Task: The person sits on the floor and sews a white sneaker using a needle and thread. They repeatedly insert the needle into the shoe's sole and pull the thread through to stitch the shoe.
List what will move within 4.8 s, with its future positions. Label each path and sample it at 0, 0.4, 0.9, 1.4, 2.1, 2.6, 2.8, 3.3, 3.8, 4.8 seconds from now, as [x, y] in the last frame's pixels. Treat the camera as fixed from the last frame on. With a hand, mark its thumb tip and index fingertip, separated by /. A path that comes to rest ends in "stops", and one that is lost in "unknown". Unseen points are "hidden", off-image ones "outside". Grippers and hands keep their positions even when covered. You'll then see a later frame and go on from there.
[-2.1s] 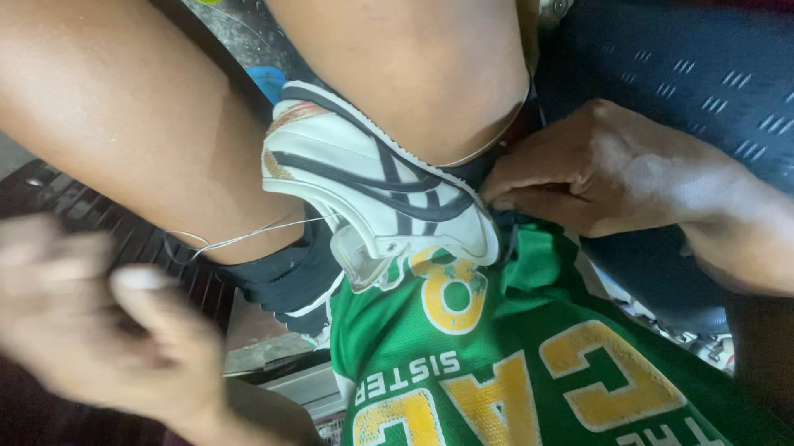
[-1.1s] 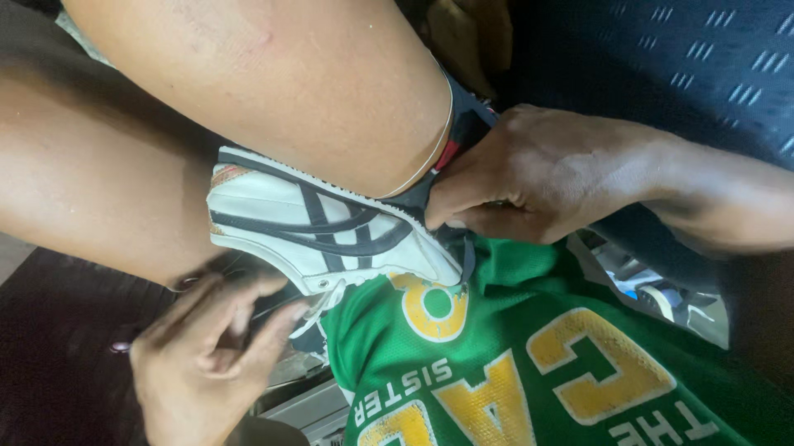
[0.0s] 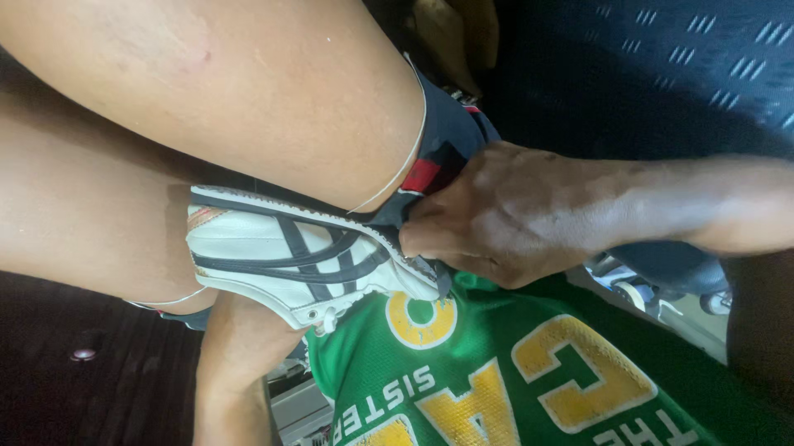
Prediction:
white sneaker with dark stripes: [310, 256] [314, 256] [302, 256] [304, 254] [302, 243] [299, 227] [272, 228] [302, 238] [298, 242] [291, 246]
sewing awl needle: hidden hidden hidden hidden [419, 225] hidden hidden hidden [447, 242] hidden
white thread: [174, 300] [169, 288] [163, 293] [162, 298] [168, 296] [423, 219] [431, 218] [415, 257] [437, 269] [451, 210]
left hand: [334, 273]/[331, 273] [331, 274]/[323, 250] [330, 271]/[325, 254] [333, 280]/[324, 240] [328, 289]/[327, 279] [414, 278]/[403, 246] [423, 240]/[405, 224] [359, 297]/[344, 261] [387, 309]/[379, 261] [426, 304]/[362, 186]
right hand: [438, 262]/[437, 260] [440, 264]/[445, 264] [452, 263]/[438, 247] [450, 268]/[445, 240] [435, 225]/[491, 185] [452, 229]/[498, 181] [455, 235]/[490, 186] [434, 258]/[410, 239] [478, 287]/[481, 282] [483, 208]/[457, 187]

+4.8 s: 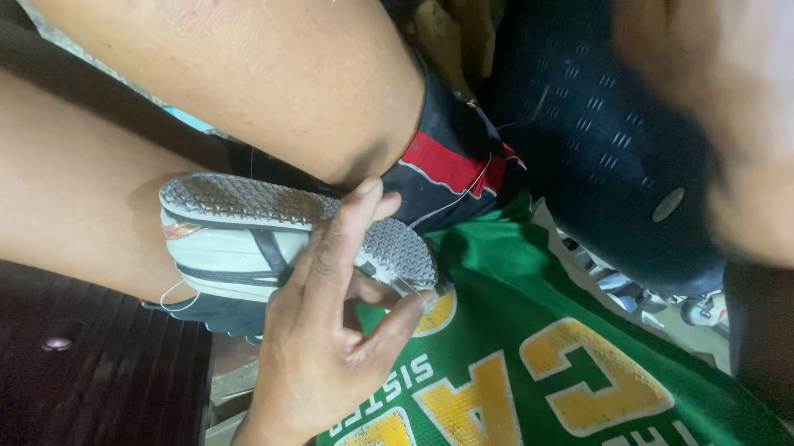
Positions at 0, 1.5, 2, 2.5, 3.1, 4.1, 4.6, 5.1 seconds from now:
white sneaker with dark stripes: [285, 238] [314, 225] [299, 237] [298, 236] [300, 250] [299, 258] [301, 261] [293, 250]
sewing awl needle: hidden [463, 212] [461, 228] [433, 225] [432, 233] [425, 240] hidden hidden
white thread: [449, 204] [415, 225] [241, 333] [93, 297] [124, 304] [163, 327] [179, 316] [194, 313]
left hand: [423, 300]/[358, 177] [261, 279]/[236, 272] [285, 299]/[240, 338] [48, 302]/[72, 337] [324, 283]/[315, 264] [309, 304]/[316, 281] [333, 311]/[323, 281] [380, 316]/[350, 276]
right hand: [482, 205]/[456, 183] [424, 254]/[395, 195] [416, 281]/[384, 217] [403, 277]/[376, 215] [406, 282]/[370, 222] [438, 259]/[437, 239] [410, 241]/[428, 266] [407, 252]/[419, 275]

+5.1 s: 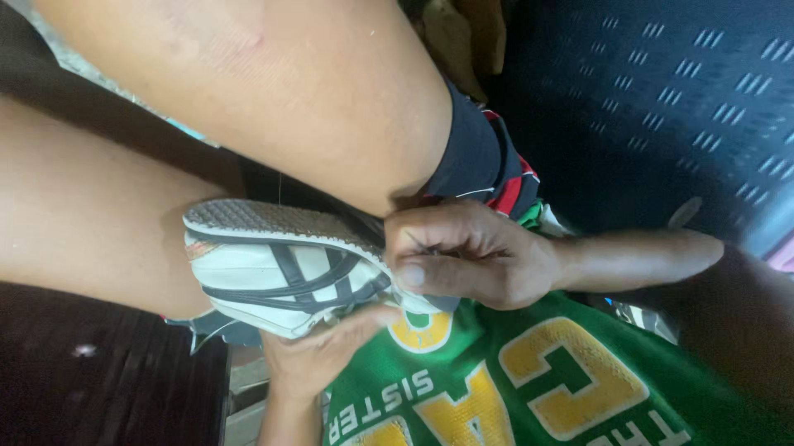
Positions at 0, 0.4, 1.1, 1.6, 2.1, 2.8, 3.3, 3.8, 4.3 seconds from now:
white sneaker with dark stripes: [301, 263] [279, 287] [269, 295] [262, 281] [295, 250] [301, 234] [289, 220] [296, 243] [320, 215]
white thread: [208, 337] [426, 204] [442, 194] [436, 185] [209, 328] [209, 328] [209, 328] [209, 328] [220, 304]
left hand: [388, 322]/[358, 284] [343, 343]/[274, 276] [323, 366]/[248, 274] [342, 333]/[284, 271] [388, 284]/[353, 260] [400, 262]/[379, 243] [395, 238]/[355, 218] [346, 291]/[323, 271] [208, 304]/[195, 285]
right hand: [417, 267]/[428, 287] [439, 229]/[416, 246] [447, 367]/[375, 329] [466, 323]/[386, 293] [480, 240]/[459, 224] [438, 260]/[440, 242] [410, 255]/[415, 227] [453, 225]/[459, 213] [463, 222]/[429, 216]

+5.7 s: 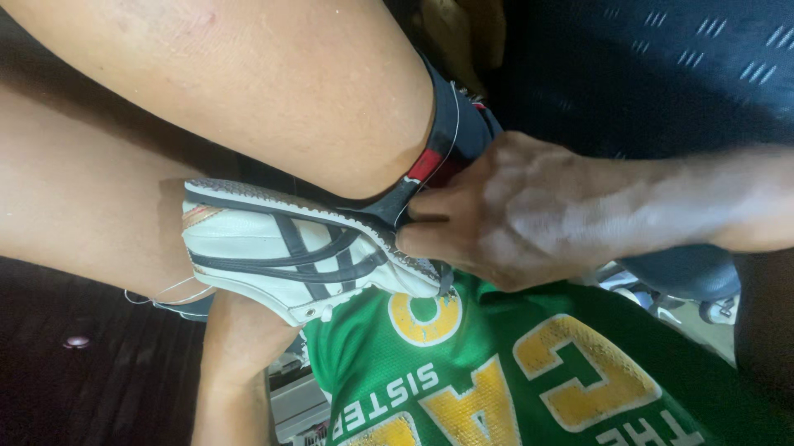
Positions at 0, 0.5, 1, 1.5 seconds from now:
white sneaker with dark stripes: [304, 250] [288, 249] [287, 251] [300, 238]
left hand: [328, 269]/[318, 249] [325, 260]/[318, 249] [328, 265]/[319, 238] [325, 313]/[328, 273]
right hand: [450, 261]/[422, 251] [441, 270]/[402, 246] [429, 258]/[414, 237] [424, 260]/[469, 215]

